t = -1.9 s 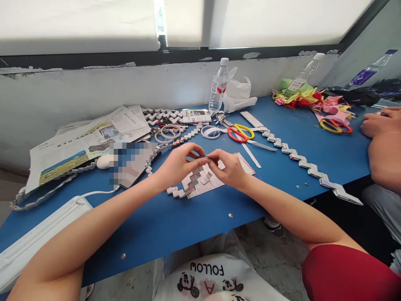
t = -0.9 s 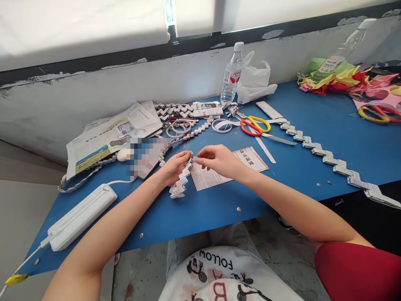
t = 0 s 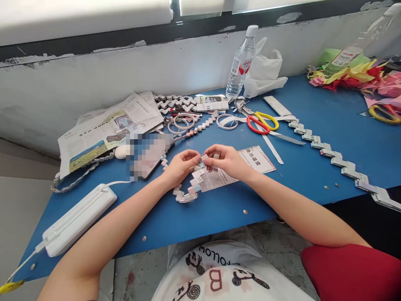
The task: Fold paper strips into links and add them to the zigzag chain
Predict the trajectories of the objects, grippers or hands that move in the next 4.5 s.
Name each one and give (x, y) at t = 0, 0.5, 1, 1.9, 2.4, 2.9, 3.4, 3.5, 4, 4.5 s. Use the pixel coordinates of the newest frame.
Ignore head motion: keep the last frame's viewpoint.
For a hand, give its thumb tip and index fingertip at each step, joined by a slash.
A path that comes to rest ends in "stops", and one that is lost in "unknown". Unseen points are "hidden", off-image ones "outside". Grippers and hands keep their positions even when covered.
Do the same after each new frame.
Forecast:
zigzag newspaper chain: (187, 194) (181, 188) (183, 190) (182, 190) (181, 191) (185, 197) stops
folded paper link: (204, 159) (205, 157) (205, 162) (207, 165) (207, 166) (210, 172) stops
left hand: (205, 156)/(200, 158) (204, 158)/(201, 165) (207, 159)/(207, 177) (206, 161)/(205, 179) (206, 162)/(204, 179) (209, 175)/(210, 182) (208, 170)/(208, 180) stops
right hand: (202, 163)/(205, 158) (205, 163)/(206, 157) (203, 164)/(210, 171) (206, 164)/(210, 174) (206, 165)/(211, 175) (213, 177)/(215, 178) (211, 170)/(212, 177) stops

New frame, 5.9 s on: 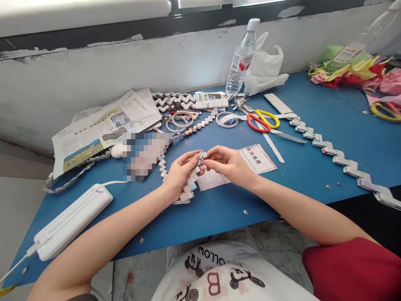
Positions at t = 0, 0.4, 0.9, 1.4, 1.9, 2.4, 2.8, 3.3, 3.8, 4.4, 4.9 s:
zigzag newspaper chain: (186, 193) (184, 194) (184, 194) (189, 197) (192, 197) (194, 198) (193, 199) (183, 198) stops
folded paper link: (203, 156) (201, 156) (201, 156) (206, 157) (211, 167) (212, 167) (210, 166) (200, 161) (197, 158) stops
left hand: (201, 154)/(203, 152) (200, 155)/(200, 154) (200, 155)/(201, 154) (204, 162)/(207, 155) (203, 171)/(210, 167) (209, 172)/(211, 170) (210, 170)/(210, 167) (204, 158)/(201, 162) (201, 156)/(198, 158) stops
right hand: (204, 163)/(206, 161) (201, 161)/(204, 159) (203, 161)/(203, 159) (207, 161)/(206, 158) (215, 170)/(209, 168) (213, 171)/(207, 170) (213, 171)/(209, 171) (222, 163)/(212, 153) (208, 160)/(208, 163) (210, 165)/(209, 164) (206, 163)/(207, 163)

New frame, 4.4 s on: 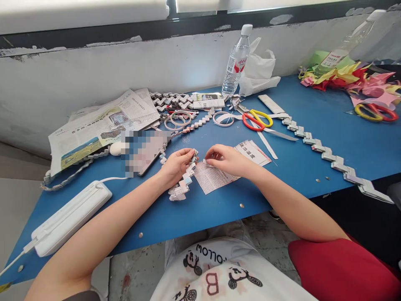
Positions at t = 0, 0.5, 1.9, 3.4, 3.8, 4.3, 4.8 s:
zigzag newspaper chain: (180, 191) (180, 191) (187, 191) stops
folded paper link: (206, 161) (203, 155) stops
left hand: (199, 152)/(196, 155) (198, 152)/(195, 154) (200, 155)/(198, 149) (205, 159)/(200, 150) (203, 157)/(199, 148) stops

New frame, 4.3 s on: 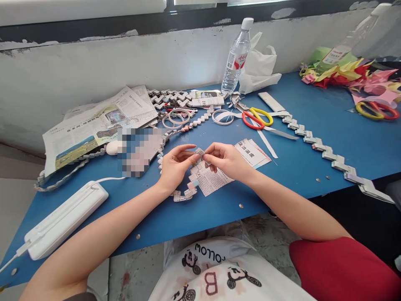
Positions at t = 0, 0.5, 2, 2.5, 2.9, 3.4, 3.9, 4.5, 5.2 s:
left hand: (201, 157)/(196, 147) (202, 157)/(196, 147) (197, 152)/(197, 148) (198, 151)/(197, 148) (198, 151)/(197, 147) (199, 153)/(198, 148) (195, 150)/(196, 146) (197, 153)/(195, 148) (200, 155)/(195, 152)
right hand: (200, 158)/(205, 159) (200, 158)/(204, 158) (202, 149)/(205, 151) (199, 152)/(204, 155) (200, 151)/(205, 154) (197, 154)/(206, 154) (198, 153)/(200, 151) (199, 153)/(200, 152) (200, 154)/(199, 155)

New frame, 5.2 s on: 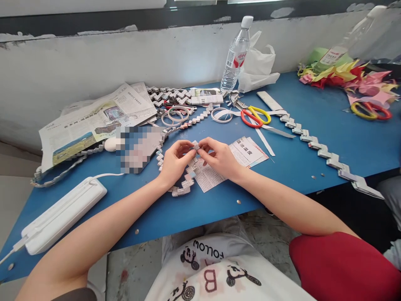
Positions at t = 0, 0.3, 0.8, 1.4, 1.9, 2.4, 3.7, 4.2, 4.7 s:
left hand: (199, 152)/(194, 149) (200, 150)/(194, 151) (194, 145)/(191, 150) (197, 148)/(195, 151) (199, 149)/(197, 151) (201, 150)/(196, 153) (195, 145)/(191, 152) (194, 145)/(188, 150) (199, 148)/(193, 153)

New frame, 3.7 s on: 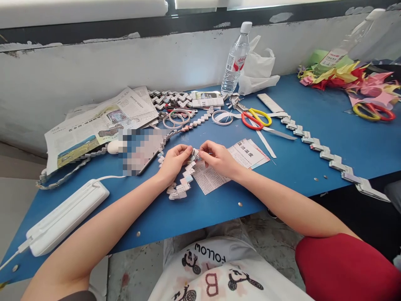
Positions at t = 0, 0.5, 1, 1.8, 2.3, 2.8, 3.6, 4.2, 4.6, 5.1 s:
folded paper link: (195, 152) (194, 151) (195, 152) (194, 149) (195, 150) (197, 150) (198, 152) (198, 152) (201, 154) (203, 155)
left hand: (196, 147)/(192, 154) (195, 147)/(189, 152) (200, 150)/(195, 156) (196, 150)/(193, 151) (197, 151)/(198, 150) (197, 153)/(199, 148) (200, 152)/(197, 141) (202, 156)/(198, 145) (203, 157)/(203, 153) (207, 160)/(210, 160)

